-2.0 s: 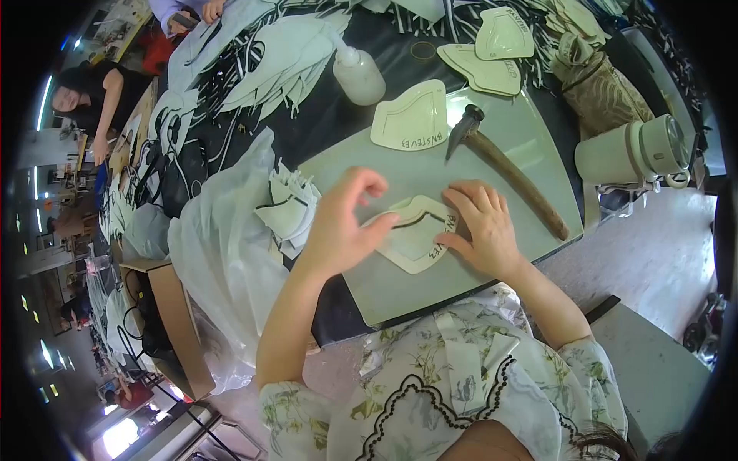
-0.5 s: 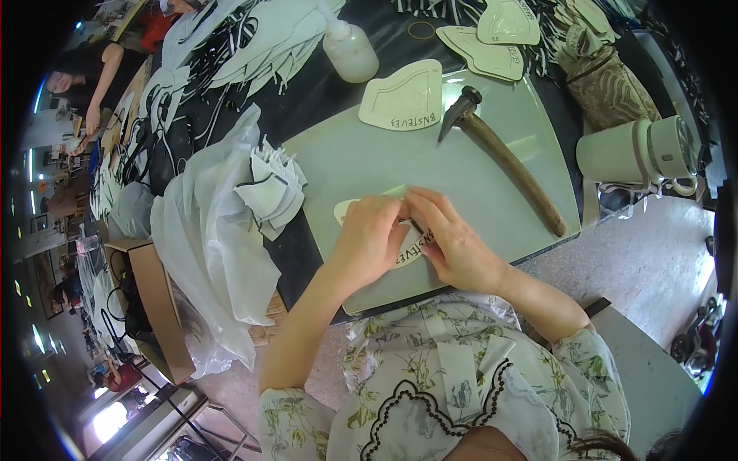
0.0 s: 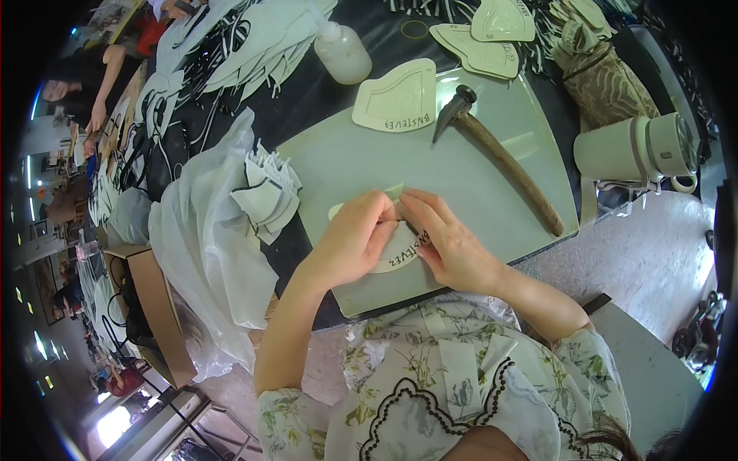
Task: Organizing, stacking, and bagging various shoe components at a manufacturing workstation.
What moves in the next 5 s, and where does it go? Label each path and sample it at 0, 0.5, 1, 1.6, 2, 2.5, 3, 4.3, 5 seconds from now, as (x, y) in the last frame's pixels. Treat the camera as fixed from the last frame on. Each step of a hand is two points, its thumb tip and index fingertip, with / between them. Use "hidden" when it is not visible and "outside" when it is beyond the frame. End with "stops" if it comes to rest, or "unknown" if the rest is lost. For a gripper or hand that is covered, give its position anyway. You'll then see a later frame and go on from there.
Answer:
white shoe piece with black trim: hidden hidden (333, 293) (254, 201) (247, 219) (289, 230) (281, 225) (317, 159) (317, 159)
white shoe piece with black trim: hidden hidden hidden hidden hidden hidden (350, 169) (315, 213) (332, 232)
left hand: (390, 228)/(387, 218) (395, 219)/(393, 211) (334, 278)/(330, 265) (244, 205)/(232, 198) (250, 221)/(224, 205) (257, 208)/(270, 201) (250, 216)/(262, 215) (272, 196)/(290, 202) (287, 186)/(296, 208)
right hand: (427, 246)/(406, 199) (427, 245)/(407, 197) (404, 261)/(390, 212) (277, 194)/(295, 194) (263, 192)/(269, 173) (298, 204)/(298, 201) (365, 155)/(367, 158) (317, 205)/(320, 204) (316, 201)/(322, 213)

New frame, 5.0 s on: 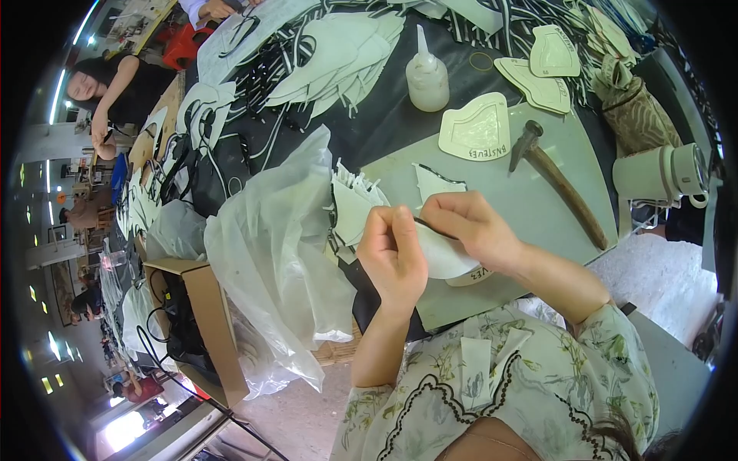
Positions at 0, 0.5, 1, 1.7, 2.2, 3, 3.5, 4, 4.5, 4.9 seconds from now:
white shoe piece with black trim: (443, 251) (436, 250) (456, 258) (463, 198) (489, 175) (404, 241) (382, 287) (336, 373) (374, 325) (365, 325)
translucent white bag: (279, 251) (279, 251) (279, 251) (279, 251) (279, 251) (279, 251) (256, 295) (283, 294) (295, 262) (274, 228)
left hand: (402, 208)/(406, 229) (393, 215)/(404, 234) (442, 254)/(440, 228) (441, 185)/(434, 171) (430, 201)/(430, 165) (266, 353)/(248, 350) (185, 376)/(188, 355) (328, 358)/(303, 344) (246, 264)/(234, 246) (251, 209)/(247, 199)
right hand: (426, 222)/(429, 234) (433, 231)/(439, 241) (455, 246)/(462, 252) (479, 193)/(478, 195) (491, 171)/(491, 168) (412, 234)/(395, 229) (324, 313)/(301, 304) (261, 379)/(345, 333) (262, 288)/(351, 280) (242, 287)/(346, 261)

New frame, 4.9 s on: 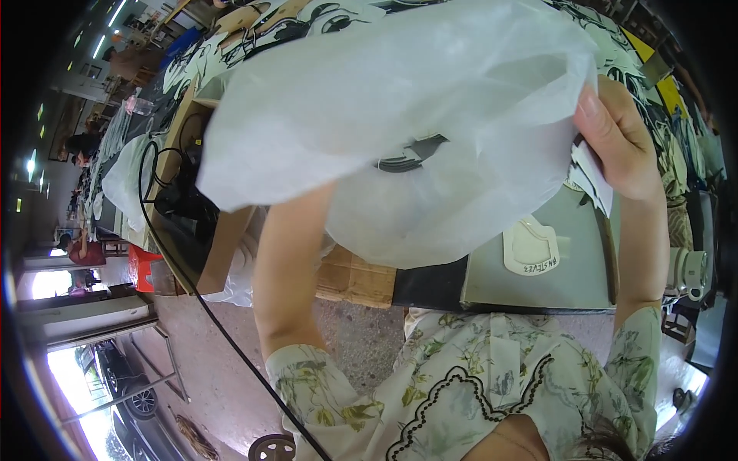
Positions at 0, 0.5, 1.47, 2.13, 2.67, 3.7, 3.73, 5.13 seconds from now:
translucent white bag: (409, 121) (433, 147) (420, 137) stops
banded bundle of white and black shoe pieces: hidden hidden (528, 196) (539, 198) (551, 199) (533, 210) (526, 210) (546, 185)
left hand: (385, 97)/(382, 89) (396, 127)/(387, 113) (533, 223)/(513, 174) (535, 206)/(530, 172) (531, 204)/(535, 201) (458, 143)/(458, 130) (455, 146)/(459, 128) (537, 196)/(505, 163)
right hand: (573, 88)/(563, 145) (585, 112)/(566, 147) (555, 177)/(543, 177) (552, 172)/(524, 169) (561, 199)/(531, 169) (519, 251)/(542, 158) (517, 249)/(536, 161) (568, 177)/(533, 195)

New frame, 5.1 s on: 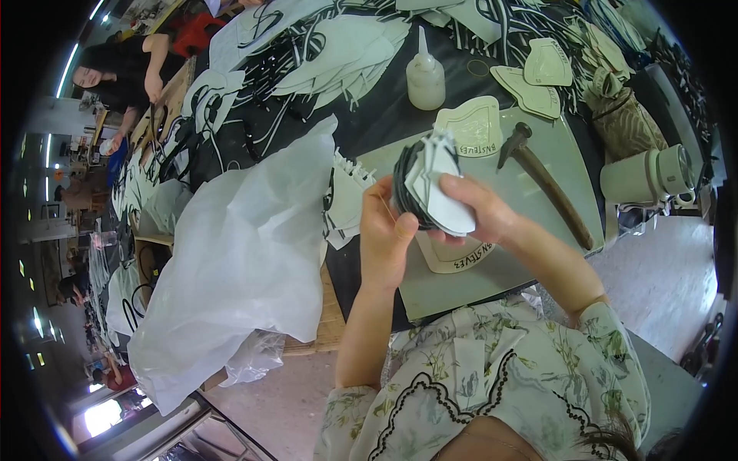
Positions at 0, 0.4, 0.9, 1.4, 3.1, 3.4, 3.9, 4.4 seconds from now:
banded bundle of white and black shoe pieces: (431, 187) (435, 174) (439, 158) (428, 165) (423, 215) (444, 222) (431, 211) (418, 226)
thin yellow rubber band: hidden (429, 228) (424, 203) hidden (438, 203) (448, 205) (449, 193) (428, 218)
left hand: (408, 218)/(389, 178) (456, 275)/(441, 204) (406, 287)/(412, 280) (300, 243)/(328, 197) (422, 241)/(417, 207) (428, 227)/(425, 207) (396, 230)/(381, 211) (425, 245)/(398, 198)
right hand: (450, 169)/(425, 202) (432, 252)/(448, 230) (435, 158)/(431, 174) (435, 176)/(427, 162) (447, 238)/(432, 204) (451, 199)/(443, 206) (443, 220)/(428, 202) (432, 247)/(431, 223)

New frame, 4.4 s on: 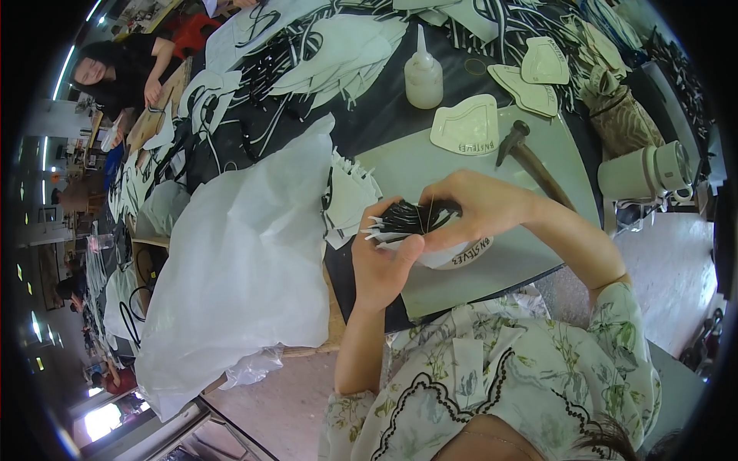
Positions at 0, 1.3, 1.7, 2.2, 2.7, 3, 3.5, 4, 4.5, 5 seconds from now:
translucent white bag: (242, 265) (204, 337) (204, 336) (202, 257) (216, 251) stops
banded bundle of white and black shoe pieces: (415, 225) (313, 443) hidden hidden hidden hidden hidden hidden hidden hidden
loose stack of white and black shoe pieces: (349, 194) (349, 194) (349, 194) (349, 194) (357, 197) (355, 224) (359, 243) (410, 194) (406, 199) (389, 170)
left hand: (422, 244)/(394, 197) (313, 444)/(288, 409) (279, 276)/(255, 258) (367, 316)/(342, 298) (370, 219)/(330, 184) (369, 246)/(328, 200) (374, 258)/(341, 228) (425, 239)/(375, 182) (423, 213)/(399, 180) (410, 199)/(381, 170)
right hand: (429, 245)/(427, 221) (286, 353)/(197, 308) (203, 295)/(192, 280) (198, 144)/(176, 134) (367, 207)/(343, 148) (378, 249)/(344, 204) (390, 267)/(350, 200) (418, 227)/(408, 143) (413, 185)/(409, 179) (467, 128)/(459, 120)

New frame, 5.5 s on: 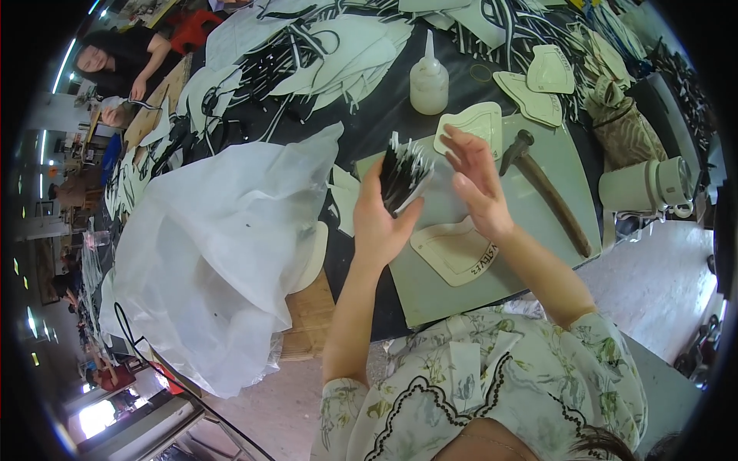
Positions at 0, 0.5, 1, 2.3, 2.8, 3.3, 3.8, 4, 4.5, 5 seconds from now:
loose stack of white and black shoe pieces: (405, 175) (419, 173) (407, 168) (410, 168) (413, 195) (440, 192) (431, 198) (427, 199) (428, 189) (422, 181)
small bunch of white shoe pieces: (343, 198) (343, 198) (343, 198) (343, 198) (341, 195) (366, 237) (402, 201) (406, 194) hidden hidden
left hand: (422, 203)/(388, 157) (428, 216)/(391, 151) (412, 196)/(386, 146) (427, 201)/(384, 144) (372, 207)/(340, 181) (354, 218)/(362, 208) (394, 191)/(398, 179) (398, 186)/(401, 175) (393, 189)/(398, 175) (437, 206)/(408, 169)
right hand: (450, 184)/(447, 145) (410, 166)/(419, 123) (450, 189)/(452, 174) (444, 160)/(410, 130) (412, 221)/(406, 153) (440, 165)/(425, 155) (422, 188)/(413, 173) (415, 193)/(421, 168) (426, 178)/(429, 161) (423, 178)/(415, 129)

